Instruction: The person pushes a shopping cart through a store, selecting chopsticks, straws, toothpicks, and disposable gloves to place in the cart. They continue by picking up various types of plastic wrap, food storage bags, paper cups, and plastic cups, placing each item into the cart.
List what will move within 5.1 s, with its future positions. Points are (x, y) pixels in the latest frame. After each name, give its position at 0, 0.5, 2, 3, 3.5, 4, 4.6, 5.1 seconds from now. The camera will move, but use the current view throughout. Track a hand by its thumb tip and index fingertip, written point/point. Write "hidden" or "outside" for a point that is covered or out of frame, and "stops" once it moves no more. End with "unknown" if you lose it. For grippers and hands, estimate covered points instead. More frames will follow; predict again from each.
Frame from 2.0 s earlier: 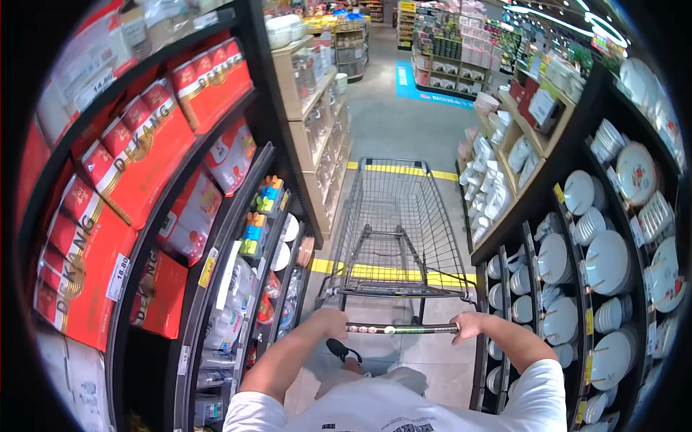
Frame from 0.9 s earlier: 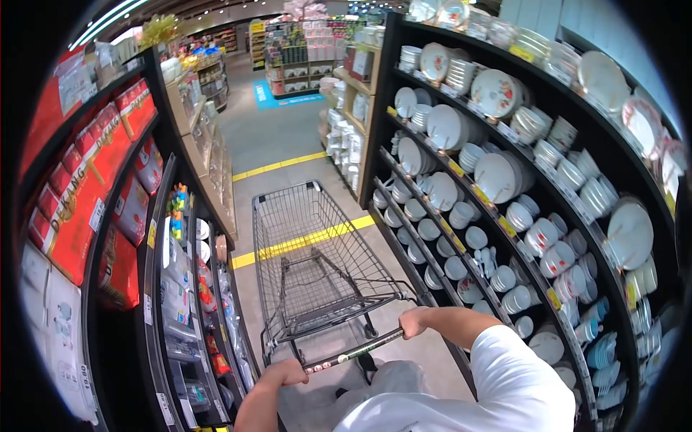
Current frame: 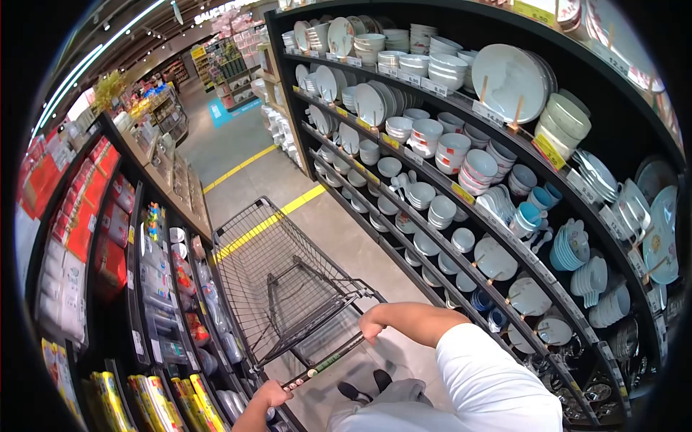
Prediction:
black wire shopping cart: (287, 287) (295, 360) outside hidden hidden hidden hidden hidden
left hand: (292, 396)/(285, 395) outside outside unknown
right hand: (374, 343)/(378, 337) (405, 396)/(410, 386) outside unknown

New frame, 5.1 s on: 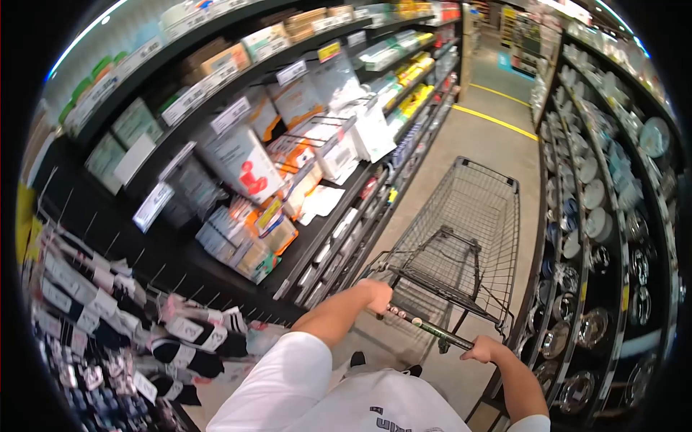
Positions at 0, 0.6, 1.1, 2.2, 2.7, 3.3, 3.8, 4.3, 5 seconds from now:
black wire shopping cart: (454, 248) (450, 237) (461, 206) (477, 193) (469, 193) stops
left hand: (381, 312)/(378, 305) (385, 291)/(382, 287) (396, 264)/(396, 264) (416, 246)/(414, 244) (413, 246)/(412, 245) (409, 249)/(408, 247) stops
right hand: (461, 359)/(475, 359) (463, 342)/(477, 342) (476, 320)/(486, 320) (491, 290)/(499, 289) (489, 292)/(500, 292) (486, 298)/(497, 297) stops

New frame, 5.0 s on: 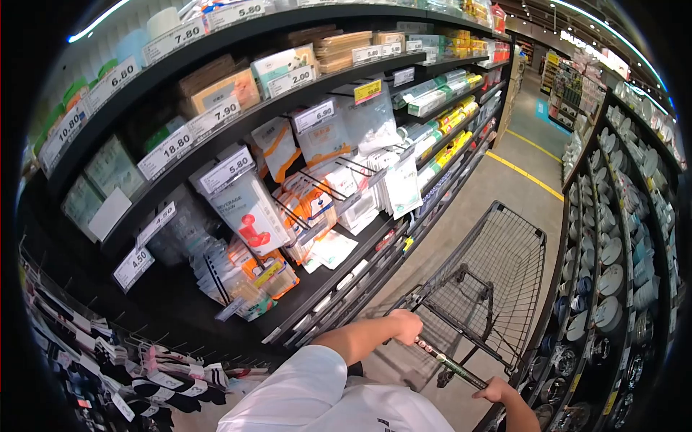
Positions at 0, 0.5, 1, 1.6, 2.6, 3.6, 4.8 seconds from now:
black wire shopping cart: (487, 289) (467, 297) (465, 295) (466, 292) (466, 296) (488, 286) (488, 286)
orange chopstick pack with bear logo: (275, 275) (275, 275) (271, 272) (285, 271) (322, 314) (447, 330) (450, 332)
green and clear bamboo stick pack: (250, 300) (250, 300) (250, 300) (250, 300) (250, 300) (249, 294) (277, 316)
left hand: (408, 340)/(409, 336) (347, 321)/(345, 311) (280, 283)/(268, 280) (285, 275)/(276, 275) (324, 328)/(328, 317) (257, 305)/(240, 310) (273, 326)/(285, 322)
right hand: (473, 397)/(485, 396) (473, 399)/(484, 399) (471, 397)/(480, 397) (474, 397)/(485, 396) (468, 396)/(479, 392) (445, 344)/(446, 336) (443, 347)/(444, 338)

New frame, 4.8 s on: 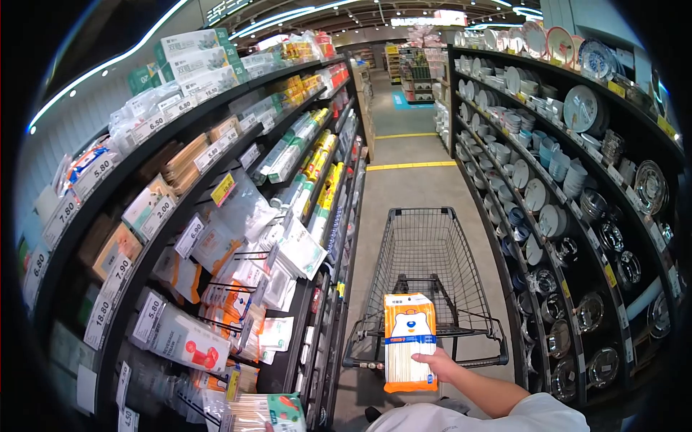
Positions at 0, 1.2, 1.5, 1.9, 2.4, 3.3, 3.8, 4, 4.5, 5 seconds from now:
black wire shopping cart: (427, 275) (427, 275) (427, 275) (450, 262) (441, 266) (412, 290) (410, 295) (408, 301) (398, 311) (419, 297)
orange chopstick pack with bear logo: (410, 342) (382, 350) (407, 337) (431, 285) (447, 288) (429, 303) stops
green and clear bamboo stick pack: (265, 414) (344, 314) (381, 307) (437, 313) (450, 310) hidden hidden hidden hidden hidden
white straw pack with red drink picture: (184, 340) (184, 340) (184, 340) (184, 340) (184, 340) (184, 340) (189, 340) (198, 335) (214, 334) (271, 363)
left hand: (268, 424)/(275, 415) (377, 367)/(378, 353) (402, 358)/(401, 340) (429, 291)/(426, 289) (446, 302)/(442, 297) (377, 331)/(377, 327) (202, 355)/(189, 366) (206, 347)/(198, 355) (205, 351)/(200, 347) (289, 384)/(279, 368)
right hand: (413, 357)/(409, 351) (389, 369)/(403, 346) (410, 351)/(427, 336) (482, 332)/(493, 315) (479, 333)/(483, 324) (473, 330)/(486, 317) (476, 337)/(486, 329) (478, 339)/(485, 333) (478, 346)/(484, 339) (483, 349)/(491, 337)

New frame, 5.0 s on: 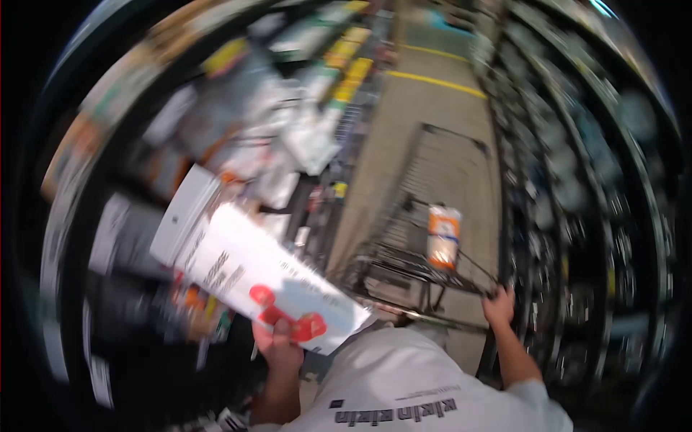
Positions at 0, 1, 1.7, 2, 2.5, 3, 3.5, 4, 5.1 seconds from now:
black wire shopping cart: (435, 221) (445, 214) (421, 229) (422, 229) (417, 227) (421, 229) (430, 222) (452, 205) (447, 202)
white straw pack with red drink picture: (259, 275) (446, 230) stops
clear toothpick packets with teal labels: hidden hidden (134, 314) (141, 313) (137, 319) (137, 355) (272, 306) (463, 207) (425, 220)
left hand: (284, 320)/(273, 295) (406, 261)/(403, 258) (141, 348)/(147, 341) (129, 336)/(133, 322) (130, 344)/(127, 329) (139, 396)/(135, 378) (218, 355)/(236, 358) (394, 211)/(399, 222) (399, 242)/(394, 246)
right hand: (486, 300)/(496, 290) (487, 299)/(495, 293) (477, 295)/(485, 292) (477, 295)/(487, 286) (478, 296)/(485, 292) (482, 297)/(489, 290) (482, 297)/(489, 290) (486, 295)/(493, 288) (496, 286)/(502, 281)

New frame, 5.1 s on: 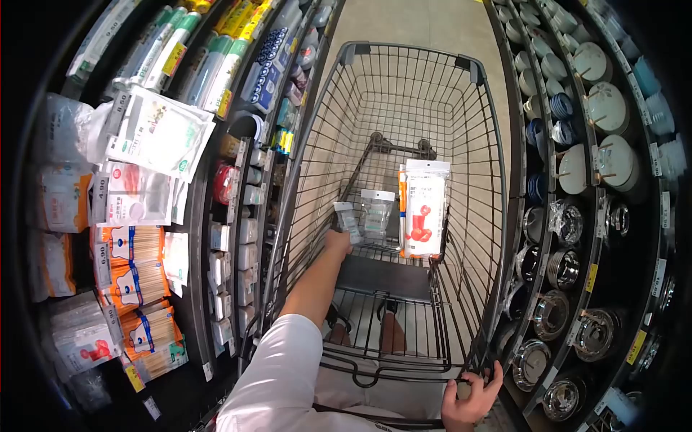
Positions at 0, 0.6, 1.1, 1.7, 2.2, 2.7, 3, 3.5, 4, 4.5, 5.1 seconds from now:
black wire shopping cart: (395, 205) (390, 206) (375, 225) (364, 178) (335, 124) (362, 112) (326, 83) stops
clear toothpick packets with teal labels: (368, 218) (345, 218) (345, 218) (345, 218) (345, 218) (345, 218) (345, 218) hidden hidden hidden hidden
pink and white disposable glove pack: (138, 194) (138, 194) (138, 194) (138, 194) (138, 194) (138, 195) (146, 194) (146, 214) (146, 228) (167, 232) (168, 266)
green and white disposable glove pack: (162, 133) (162, 133) (162, 133) (162, 133) (162, 133) (162, 133) (162, 133) (160, 137) (169, 128) (168, 134) (137, 148)
left hand: (348, 230)/(343, 233) (348, 242)/(340, 237) (260, 367)/(245, 351) (240, 301)/(225, 283) (226, 243)/(213, 219) (140, 221)/(140, 231) (146, 212)/(150, 221) (139, 232)/(143, 229) (137, 264)/(145, 255) (150, 266)/(162, 254) (156, 295)/(164, 281)
right hand: (457, 382)/(468, 378) (453, 381)/(466, 374) (462, 384)/(466, 384) (466, 301)/(474, 295) (466, 240)/(478, 242) (480, 193)/(491, 197) (199, 131)/(206, 113) (160, 142)/(177, 117) (170, 134)/(183, 127) (173, 127)/(179, 124) (136, 129)/(147, 129)

